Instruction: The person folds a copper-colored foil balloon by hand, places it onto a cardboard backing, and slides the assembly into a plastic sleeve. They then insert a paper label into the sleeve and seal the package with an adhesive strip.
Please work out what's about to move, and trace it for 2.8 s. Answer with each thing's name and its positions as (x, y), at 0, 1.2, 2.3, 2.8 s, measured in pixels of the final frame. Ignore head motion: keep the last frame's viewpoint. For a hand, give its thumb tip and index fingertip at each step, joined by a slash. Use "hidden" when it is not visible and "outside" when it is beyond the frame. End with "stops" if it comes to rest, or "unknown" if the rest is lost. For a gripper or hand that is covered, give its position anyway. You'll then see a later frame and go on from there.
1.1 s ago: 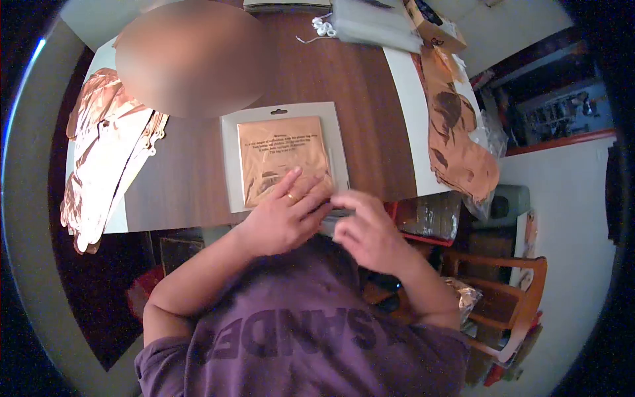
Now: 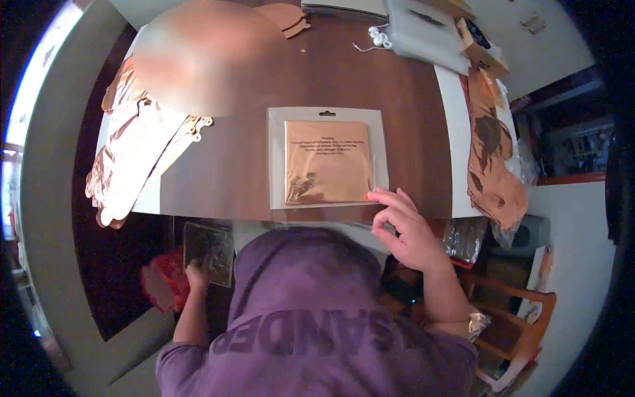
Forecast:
plastic sleeve package with folded copper balloon and cardboard backing: (327, 160) (327, 160) (326, 176) (378, 206)
left hand: (205, 257)/(203, 261) (244, 264)/(236, 248) (298, 216)/(314, 185) (321, 236)/(356, 222)
right hand: (373, 233)/(379, 229) (380, 240)/(380, 205) (375, 216)/(390, 195) (413, 195)/(400, 180)

